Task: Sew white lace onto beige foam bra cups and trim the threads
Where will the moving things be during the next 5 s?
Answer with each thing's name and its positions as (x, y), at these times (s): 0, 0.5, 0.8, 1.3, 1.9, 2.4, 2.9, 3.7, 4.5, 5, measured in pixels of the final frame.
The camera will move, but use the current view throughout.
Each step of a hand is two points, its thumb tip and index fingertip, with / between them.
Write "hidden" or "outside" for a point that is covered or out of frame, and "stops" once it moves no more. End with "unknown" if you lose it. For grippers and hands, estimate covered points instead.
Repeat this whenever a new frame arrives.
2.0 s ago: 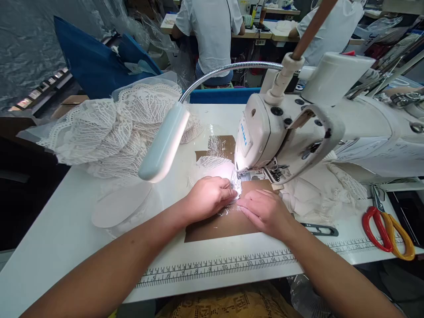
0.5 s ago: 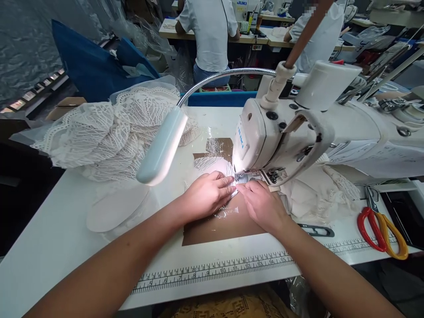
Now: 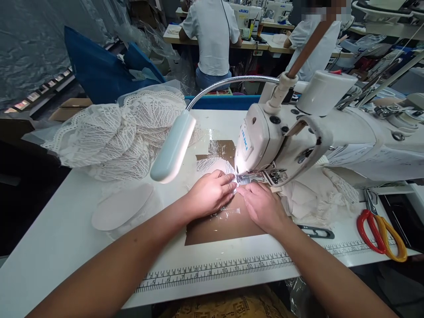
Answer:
beige foam bra cup with white lace: (216, 174) (216, 174) (217, 173) (218, 173) (215, 172) (213, 167) (209, 163) (197, 164) stops
beige foam bra cup with white lace: (122, 208) (122, 208) (122, 208) (122, 208) (122, 208) (122, 208) (122, 208) (118, 216) (228, 215) (233, 216)
left hand: (235, 193)/(237, 187) (232, 193)/(232, 194) (232, 188)/(232, 191) (233, 199)/(233, 196) (233, 198)/(238, 192) (230, 188)/(236, 181) (223, 179)/(228, 172) (117, 201)/(94, 208) (233, 192)/(231, 196) (242, 201)/(240, 202)
right hand: (248, 196)/(237, 188) (248, 191)/(241, 188) (241, 190)/(239, 187) (244, 196)/(237, 192) (248, 197)/(239, 191) (247, 196)/(237, 187) (246, 196)/(237, 189) (246, 201)/(238, 193) (246, 210)/(247, 217) (248, 200)/(242, 196)

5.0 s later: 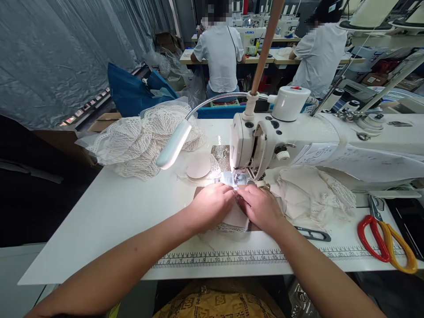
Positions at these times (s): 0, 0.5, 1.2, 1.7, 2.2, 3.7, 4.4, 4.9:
beige foam bra cup with white lace: (229, 213) (222, 210) (216, 202) (215, 201) (214, 198) (215, 197) (216, 197) (216, 192)
left hand: (234, 197)/(234, 198) (230, 197)/(234, 184) (230, 202)/(233, 196) (229, 200)/(233, 194) (228, 194)/(236, 193) (222, 192)/(228, 195) (225, 193)/(232, 193) (226, 189)/(232, 186)
right hand: (243, 198)/(238, 195) (240, 196)/(236, 189) stops

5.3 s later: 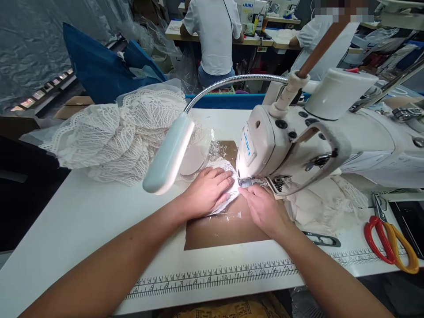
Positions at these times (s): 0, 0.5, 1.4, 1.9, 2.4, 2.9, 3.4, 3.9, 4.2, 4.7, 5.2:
beige foam bra cup with white lace: (217, 187) (219, 183) (219, 186) (220, 185) (220, 184) (220, 183) (220, 184) (220, 183) (219, 183) (217, 180) (215, 177)
left hand: (230, 193)/(233, 183) (228, 199)/(221, 203) (230, 210)/(241, 198) (231, 207)/(240, 192) (228, 208)/(239, 204) (228, 210)/(239, 209) (227, 211)/(239, 210) (232, 202)/(239, 193) (229, 202)/(239, 192) (228, 198)/(240, 191) (228, 191)/(237, 185)
right hand: (253, 199)/(238, 188) (255, 202)/(241, 191) (255, 206)/(240, 196) (253, 201)/(241, 190) (256, 213)/(240, 211) (256, 215)/(243, 217) (257, 213)/(241, 214) (254, 216)/(242, 216) (254, 214)/(241, 213) (257, 206)/(241, 197) (256, 200)/(240, 188)

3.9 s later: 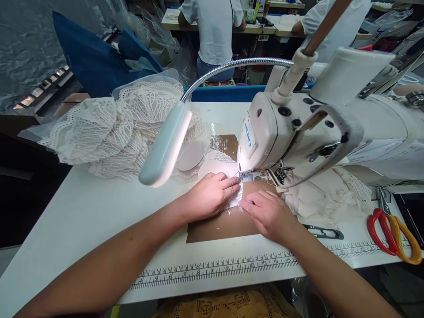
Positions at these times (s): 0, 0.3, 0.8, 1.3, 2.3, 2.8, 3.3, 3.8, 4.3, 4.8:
beige foam bra cup with white lace: (220, 178) (220, 177) (218, 174) (215, 171) (220, 195) (222, 192) (216, 178) (212, 174) (214, 189) (217, 223)
black thread snips: (324, 232) (324, 232) (324, 232) (324, 232) (324, 232) (324, 232) (324, 232) (324, 232) (307, 230) (309, 225)
left hand: (232, 196)/(240, 187) (229, 196)/(240, 186) (229, 192)/(241, 185) (229, 186)/(238, 179) (239, 207)/(242, 196) (234, 201)/(243, 190) (227, 186)/(236, 177) (228, 181)/(231, 170) (221, 199)/(231, 199) (228, 213)/(232, 184)
right hand: (255, 209)/(243, 209) (255, 208)/(242, 207) (258, 200)/(242, 191) (257, 194)/(241, 182) (259, 205)/(248, 203) (259, 207)/(252, 211) (253, 197)/(243, 192) (249, 195)/(240, 184) (314, 238)/(294, 222) (317, 235)/(300, 224)

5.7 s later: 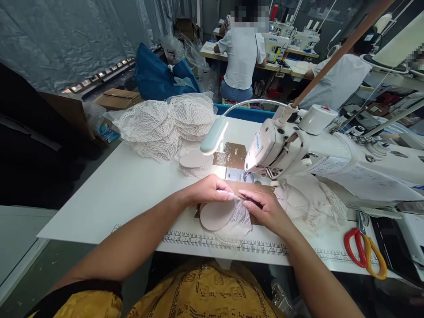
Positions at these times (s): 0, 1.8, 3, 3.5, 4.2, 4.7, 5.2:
beige foam bra cup with white lace: (194, 159) (194, 159) (194, 159) (201, 195) (205, 213) (208, 214) (209, 214)
beige foam bra cup with white lace: (219, 214) (229, 217) (229, 225) (250, 230) stops
black thread snips: (248, 199) (260, 202) (250, 197) (250, 219) (236, 197) (238, 195) (234, 196)
left hand: (235, 200)/(236, 201) (222, 211)/(220, 207) (233, 206)/(220, 211) (217, 181)/(213, 182) (224, 202)/(231, 188) (229, 201)/(228, 204) (231, 203)/(221, 209)
right hand: (244, 203)/(237, 192) (246, 206)/(254, 207) (244, 199)/(243, 196) (259, 221)/(255, 225) (229, 198)/(231, 207) (237, 195)/(231, 194) (230, 198)/(229, 199)

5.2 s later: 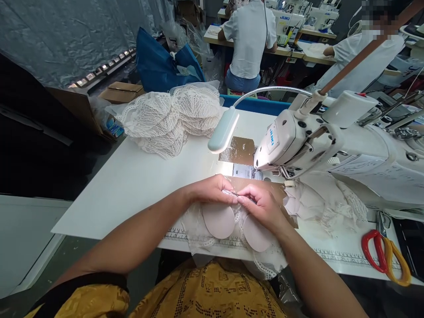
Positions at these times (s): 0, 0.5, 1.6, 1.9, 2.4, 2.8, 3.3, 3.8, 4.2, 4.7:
beige foam bra cup with white lace: (219, 219) (218, 216) (219, 212) (220, 215) (221, 222) (222, 223) (204, 237) (46, 123) (126, 121) (170, 112)
beige foam bra cup with white lace: (258, 232) (260, 236) (260, 237) (260, 237) (260, 238) (261, 237) (254, 244) (130, 107) (171, 91) (215, 95)
black thread snips: (244, 196) (249, 202) (246, 194) (245, 195) (243, 198) (246, 193) (284, 228) (192, 141) (204, 133) (276, 235)
left hand: (241, 204)/(230, 209) (216, 202)/(218, 199) (238, 194)/(236, 197) (241, 198)/(225, 202) (240, 204)/(219, 199) (241, 203)/(224, 203) (210, 210)/(206, 208) (103, 121)/(116, 120) (170, 132)/(166, 106) (230, 211)/(244, 195)
right hand: (239, 197)/(237, 198) (240, 200)/(244, 209) (242, 196)/(239, 192) (239, 195)/(237, 195) (238, 201)/(236, 198) (242, 193)/(241, 195) (272, 225)/(273, 231) (183, 142)/(178, 137) (201, 131)/(193, 120) (277, 234)/(265, 222)

